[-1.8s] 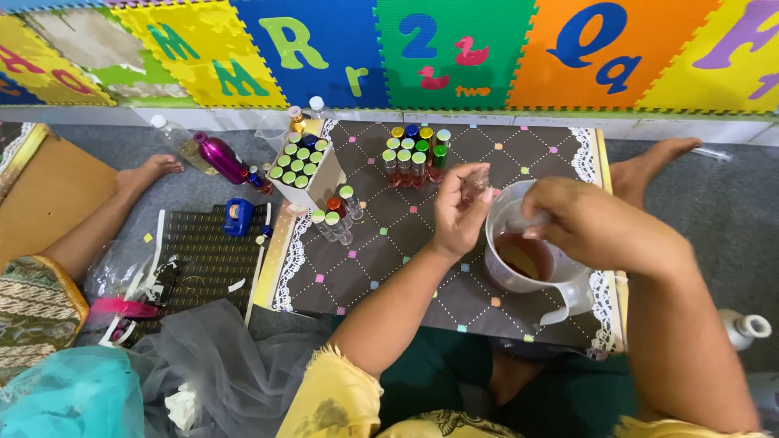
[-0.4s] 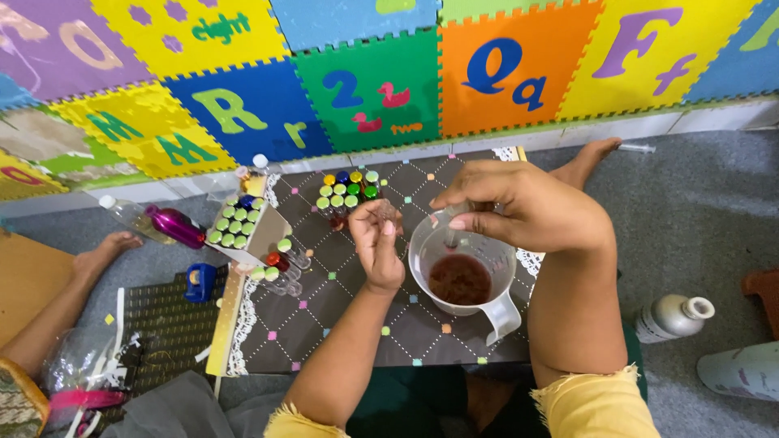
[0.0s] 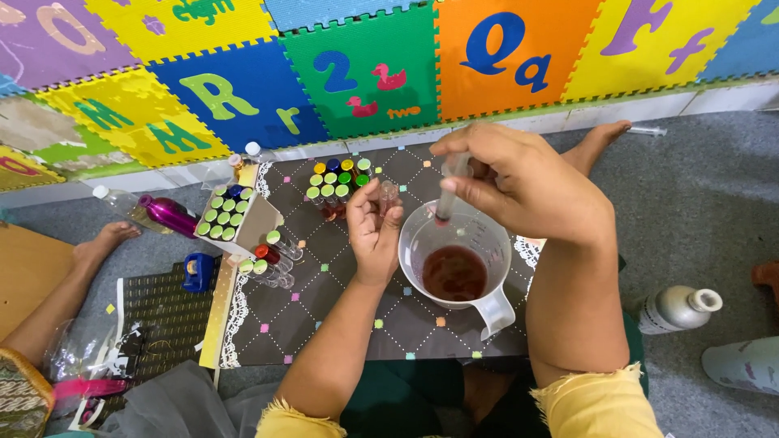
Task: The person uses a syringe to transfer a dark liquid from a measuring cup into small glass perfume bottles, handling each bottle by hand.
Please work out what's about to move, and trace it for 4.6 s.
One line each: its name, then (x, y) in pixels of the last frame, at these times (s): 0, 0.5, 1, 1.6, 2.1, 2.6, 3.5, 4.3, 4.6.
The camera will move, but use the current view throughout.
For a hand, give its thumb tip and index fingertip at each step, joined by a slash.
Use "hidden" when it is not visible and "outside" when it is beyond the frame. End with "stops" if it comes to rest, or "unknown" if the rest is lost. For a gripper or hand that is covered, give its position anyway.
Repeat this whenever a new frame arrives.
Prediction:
clear plastic syringe: (450, 185) (438, 172) (436, 173) (444, 182) (436, 190) (433, 195) (433, 196) (431, 202) (438, 194)
small clear glass perfume bottle: (388, 198) (403, 204) (375, 209) (423, 230) (427, 237) stops
left hand: (395, 210)/(374, 184) (408, 210)/(393, 190) (381, 222)/(363, 198) (430, 244)/(423, 215) (431, 249)/(426, 223) stops
right hand: (448, 187)/(436, 153) (429, 172)/(428, 128) (438, 163)/(436, 116) (441, 169)/(437, 130) (430, 181)/(422, 141) (429, 181)/(419, 151) (433, 180)/(419, 157) (432, 179)/(416, 163) (438, 177)/(428, 153)

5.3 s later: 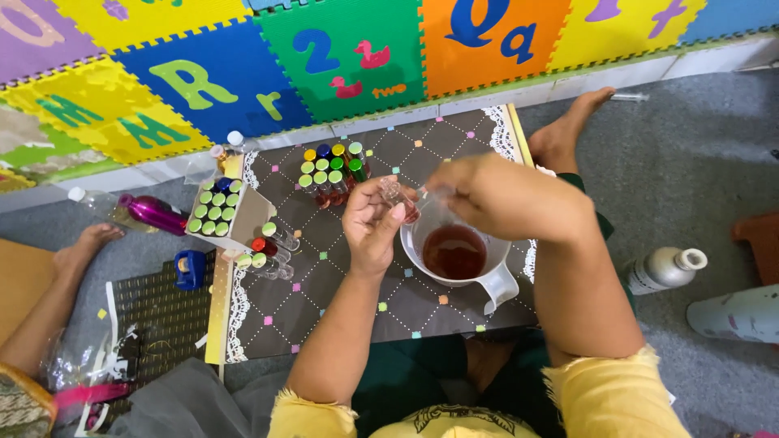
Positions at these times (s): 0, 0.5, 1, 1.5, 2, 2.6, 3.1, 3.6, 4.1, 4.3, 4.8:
clear plastic syringe: (438, 198) (440, 228) (449, 209) (475, 163) (465, 168) (475, 158) (467, 162) (464, 163) (461, 169) (460, 170) (457, 175)
small clear glass perfume bottle: (399, 200) (407, 203) (408, 200) (428, 211) (434, 211) (439, 215) stops
left hand: (400, 208)/(391, 176) (408, 207)/(399, 178) (419, 209)/(404, 182) (436, 221)/(427, 196) (440, 222)/(434, 195) (444, 226)/(433, 196) (448, 231)/(434, 202) stops
right hand: (447, 198)/(429, 186) (442, 232)/(442, 231) (455, 216)/(450, 201) (473, 151)/(475, 155) (468, 177)/(443, 155) (452, 171)/(437, 136) (446, 176)/(434, 143) (445, 170)/(433, 149) (444, 175)/(434, 155) (447, 174)/(438, 162) (440, 178)/(426, 166)

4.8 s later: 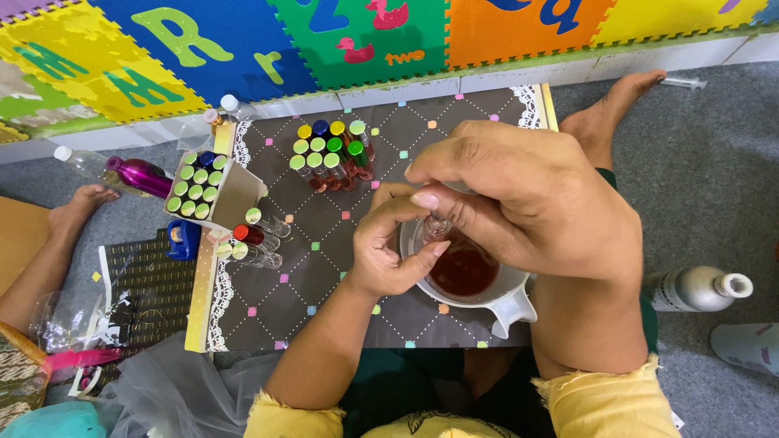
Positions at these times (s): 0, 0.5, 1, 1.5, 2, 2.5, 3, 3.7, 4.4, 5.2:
clear plastic syringe: (450, 195) (468, 175) (463, 182) (442, 236) (466, 227) (467, 218) (476, 162) (448, 175) (443, 186) (439, 199)
small clear glass perfume bottle: (436, 227) (429, 223) (399, 210) (401, 205) (403, 201) (410, 210) (415, 214) (427, 220) (427, 223) (430, 226)
left hand: (443, 242)/(431, 208) (436, 236)/(425, 202) (401, 221)/(397, 187) (406, 215)/(399, 179) (409, 207)/(400, 172) (418, 224)/(410, 195) (426, 225)/(417, 196) (435, 234)/(425, 201) stops
right hand: (427, 197)/(413, 180) (455, 181)/(446, 161) (455, 191)/(457, 178) (446, 252)/(445, 240) (466, 243)/(458, 226) (472, 210)/(444, 191) (482, 173)/(454, 137) (439, 175)/(428, 103) (433, 187)/(420, 129) (435, 194)/(419, 149)

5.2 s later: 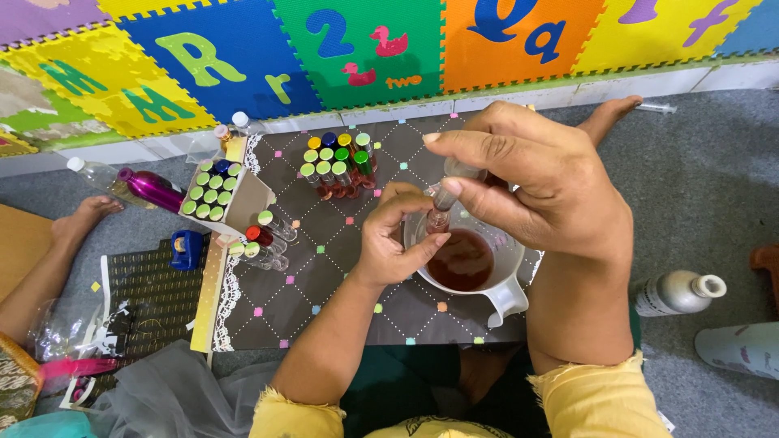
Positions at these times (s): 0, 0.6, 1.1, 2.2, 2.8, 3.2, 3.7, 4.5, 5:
clear plastic syringe: (453, 184) (454, 179) (485, 185) hidden (534, 168) (507, 166) (487, 176) (497, 161) (491, 171)
small clear glass perfume bottle: (437, 223) (435, 223) (414, 208) (445, 198) (446, 204) (452, 211) (450, 213) (455, 219) (460, 221)
left hand: (445, 235)/(432, 205) (443, 236)/(431, 206) (418, 219)/(412, 190) (457, 208)/(446, 174) (455, 216)/(446, 189) (458, 226)/(450, 199) (456, 227)/(447, 197) (463, 234)/(457, 201) (469, 236)/(459, 205)
right hand: (449, 180)/(437, 142) (450, 180)/(437, 139) (491, 183)/(473, 175) (490, 242)/(486, 242) (547, 156)/(533, 144) (513, 155)/(492, 112) (488, 172)/(466, 161) (480, 153)/(476, 120) (473, 167)/(464, 126)

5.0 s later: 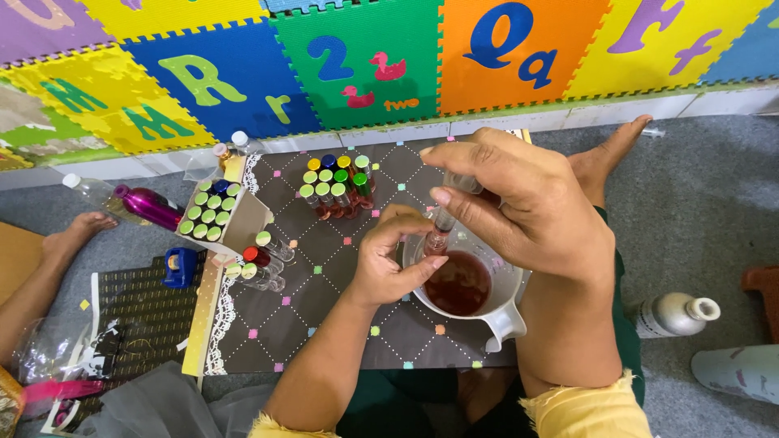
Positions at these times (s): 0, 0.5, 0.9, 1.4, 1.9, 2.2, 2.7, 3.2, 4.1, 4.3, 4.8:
clear plastic syringe: (453, 200) (452, 201) (456, 203) (455, 207) (451, 212) (492, 164) (488, 185) (469, 210) (474, 219) (453, 222) (467, 226)
left hand: (443, 258)/(433, 228) (443, 259)/(434, 229) (446, 260)/(436, 229) (446, 261)/(436, 228) (445, 261)/(433, 228) (433, 251)/(426, 221) (439, 240)/(433, 213) (439, 244)/(432, 215) (435, 249)/(430, 219) stops
right hand: (436, 196)/(427, 157) (439, 196)/(428, 162) (445, 196)/(435, 165) (445, 199)/(436, 170) (443, 202)/(428, 178) (484, 153)/(490, 112) (493, 180)/(477, 173) (471, 211)/(447, 192) (480, 226)/(463, 217) (483, 242)/(466, 240) (474, 262)/(470, 273)

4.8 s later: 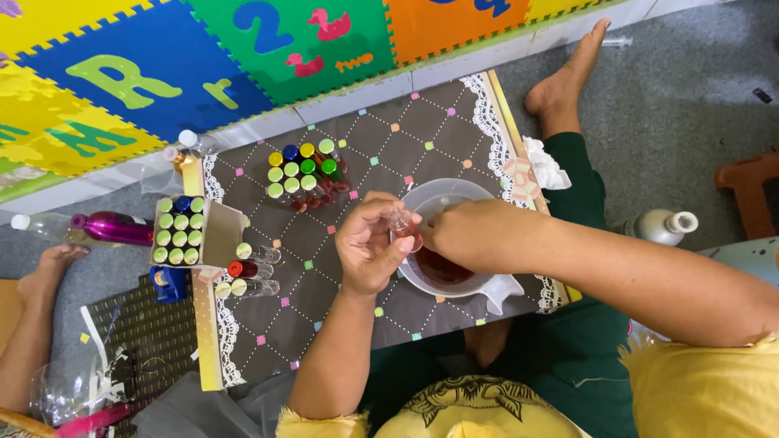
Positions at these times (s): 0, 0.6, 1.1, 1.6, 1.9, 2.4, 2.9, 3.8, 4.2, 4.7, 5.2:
clear plastic syringe: (437, 205) (461, 215) (428, 190) (441, 161) (452, 127) (429, 141) (423, 156) (423, 161) (421, 167) (420, 173) (430, 166)
small clear glass perfume bottle: (405, 229) (404, 227) (408, 233) (408, 213) (407, 207) (411, 211) stops
left hand: (412, 240)/(399, 207) (409, 236)/(400, 208) (414, 246)/(403, 212) (417, 225)/(404, 194) (416, 219)/(400, 191) (424, 220)/(409, 192) (425, 223)/(407, 192) stops
right hand: (452, 237)/(450, 248) (468, 221)/(459, 224) (452, 178)/(414, 165) (450, 174)/(421, 145) (464, 107)/(440, 67) (431, 136)/(396, 77) (431, 150)/(392, 98) (437, 143)/(393, 112) (432, 155)/(390, 119) (427, 162)/(385, 127) (446, 144)/(406, 104)

